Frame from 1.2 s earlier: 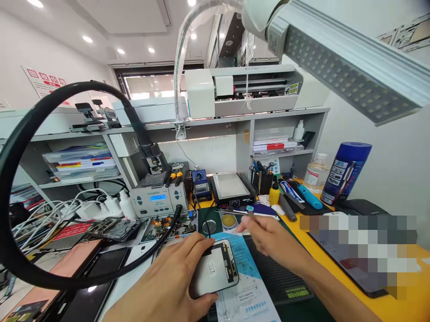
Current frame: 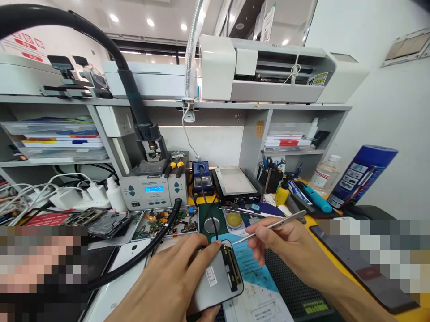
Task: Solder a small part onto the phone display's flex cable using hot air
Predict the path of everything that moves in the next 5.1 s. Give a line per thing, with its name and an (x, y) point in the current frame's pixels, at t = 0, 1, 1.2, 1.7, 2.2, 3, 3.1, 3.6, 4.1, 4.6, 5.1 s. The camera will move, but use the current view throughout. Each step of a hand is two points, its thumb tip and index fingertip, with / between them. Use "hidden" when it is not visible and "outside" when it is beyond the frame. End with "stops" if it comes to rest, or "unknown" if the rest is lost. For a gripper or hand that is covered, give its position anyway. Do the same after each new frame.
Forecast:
phone display panel with flex cable: (210, 280) (213, 286) (213, 285) (213, 285) (213, 285) (219, 283) (220, 287) (229, 291) (224, 293) (221, 297) (217, 303)
metal tweezers: (269, 228) (269, 231) (269, 233) (269, 236) (270, 235) (279, 230) (281, 229) (283, 228) (286, 226) (285, 231) (275, 249)
left hand: (199, 296)/(221, 246) (197, 293)/(220, 246) (199, 293)/(219, 247) (204, 295)/(220, 247) (204, 298)/(220, 249) (227, 311)/(228, 248) (227, 319)/(228, 252) (240, 321)/(244, 257) outside/(241, 258) (231, 289)/(233, 263) (231, 258)/(230, 279)
right hand: (255, 227)/(246, 235) (254, 232)/(245, 241) (256, 233)/(247, 241) (256, 236)/(248, 243) (256, 235)/(248, 242) (264, 230)/(255, 237) (265, 229)/(256, 236) (269, 226)/(258, 233) (271, 225)/(258, 231) (270, 230)/(257, 237) (258, 252)/(248, 261)

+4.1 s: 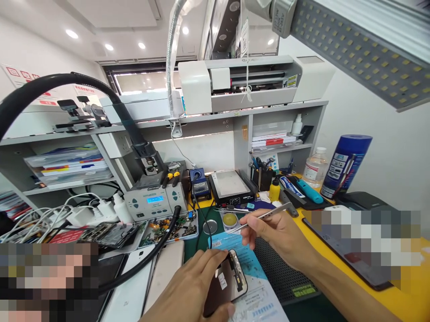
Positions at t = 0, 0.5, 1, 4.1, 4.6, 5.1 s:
phone display panel with flex cable: (220, 284) (214, 286) (211, 291) (211, 291) (214, 290) (216, 266)
metal tweezers: (261, 218) (259, 222) (250, 238) (261, 214) (265, 213) (270, 207)
left hand: (225, 311)/(232, 252) (218, 276)/(222, 256) (215, 249)/(216, 267) unknown
right hand: (248, 218)/(239, 225) (247, 223)/(238, 230) (236, 242)/(229, 250) (245, 214)/(239, 216) (248, 212)/(241, 220) (254, 202)/(248, 211)

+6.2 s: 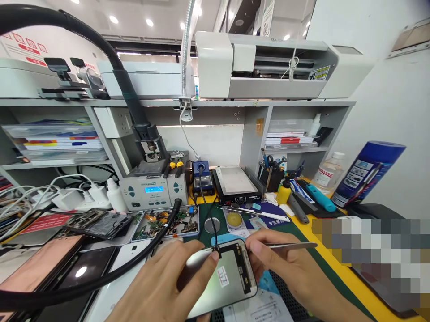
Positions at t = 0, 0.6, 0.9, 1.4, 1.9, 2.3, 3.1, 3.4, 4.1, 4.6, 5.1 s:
phone display panel with flex cable: (216, 280) (218, 275) (222, 276) (215, 287) (213, 290) (211, 292) (204, 305) (210, 294) (215, 286) (208, 288) (209, 291)
metal tweezers: (282, 247) (298, 260) (304, 277) (283, 260) (280, 260) (280, 263) (276, 267) (276, 255) (275, 253) (286, 244) (273, 248)
left hand: (194, 286)/(214, 257) (198, 277)/(214, 263) unknown
right hand: (250, 241)/(246, 259) (251, 256)/(248, 263) (254, 257)/(246, 263) (243, 258)/(239, 263) (239, 262)/(237, 265) (239, 260)/(236, 268) (234, 266)/(233, 273) (237, 257)/(237, 260) (237, 256)/(234, 256) (268, 243)/(252, 238) (254, 254)/(249, 255)

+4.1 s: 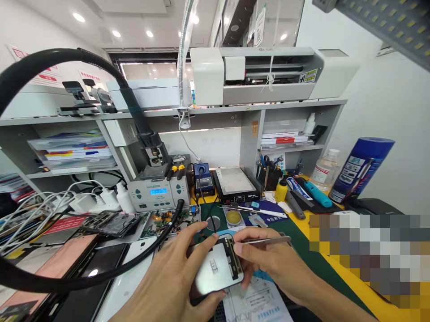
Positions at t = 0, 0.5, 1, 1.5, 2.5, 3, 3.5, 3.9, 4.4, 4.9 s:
phone display panel with flex cable: (211, 269) (206, 272) (207, 275) (208, 278) (206, 270) (207, 272) (206, 269) (206, 269) (202, 264) (199, 263)
metal tweezers: (263, 241) (272, 233) (261, 237) (260, 237) (266, 243) (270, 243) (275, 245) (276, 246) (276, 247) (266, 248)
left hand: (206, 283)/(215, 236) (204, 284)/(213, 241) (203, 286)/(213, 241) (204, 288)/(213, 243) (202, 279)/(211, 241) (203, 282)/(210, 243) (201, 282)/(209, 239) (201, 284)/(210, 238) (202, 281)/(207, 234) (208, 276)/(206, 256)
right hand: (230, 244)/(229, 247) (256, 232)/(244, 230) (245, 243)/(241, 244) (246, 241)/(242, 243) (246, 245)/(243, 251) (248, 247)/(246, 254) (252, 247)/(251, 255) (252, 249)/(252, 259) (253, 247)/(253, 257) (245, 250)/(242, 254)

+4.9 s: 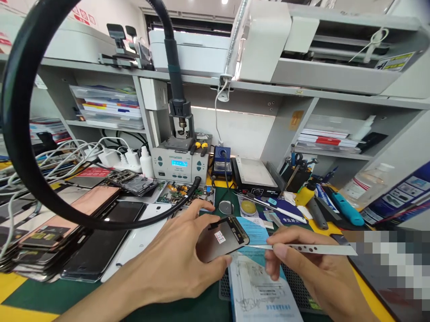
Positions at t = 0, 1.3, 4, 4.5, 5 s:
phone display panel with flex cable: (217, 241) (214, 241) (195, 259) (195, 267) (198, 268)
metal tweezers: (301, 249) (307, 249) (311, 224) (304, 246) (300, 264)
left hand: (226, 256)/(224, 236) (227, 254)/(217, 243) (220, 224)/(215, 227) (217, 236)/(232, 229) (220, 237)/(230, 229)
right hand: (273, 243)/(268, 246) (275, 243)/(268, 242) (290, 213)/(284, 226) (270, 235)/(261, 227) (272, 246)/(258, 235)

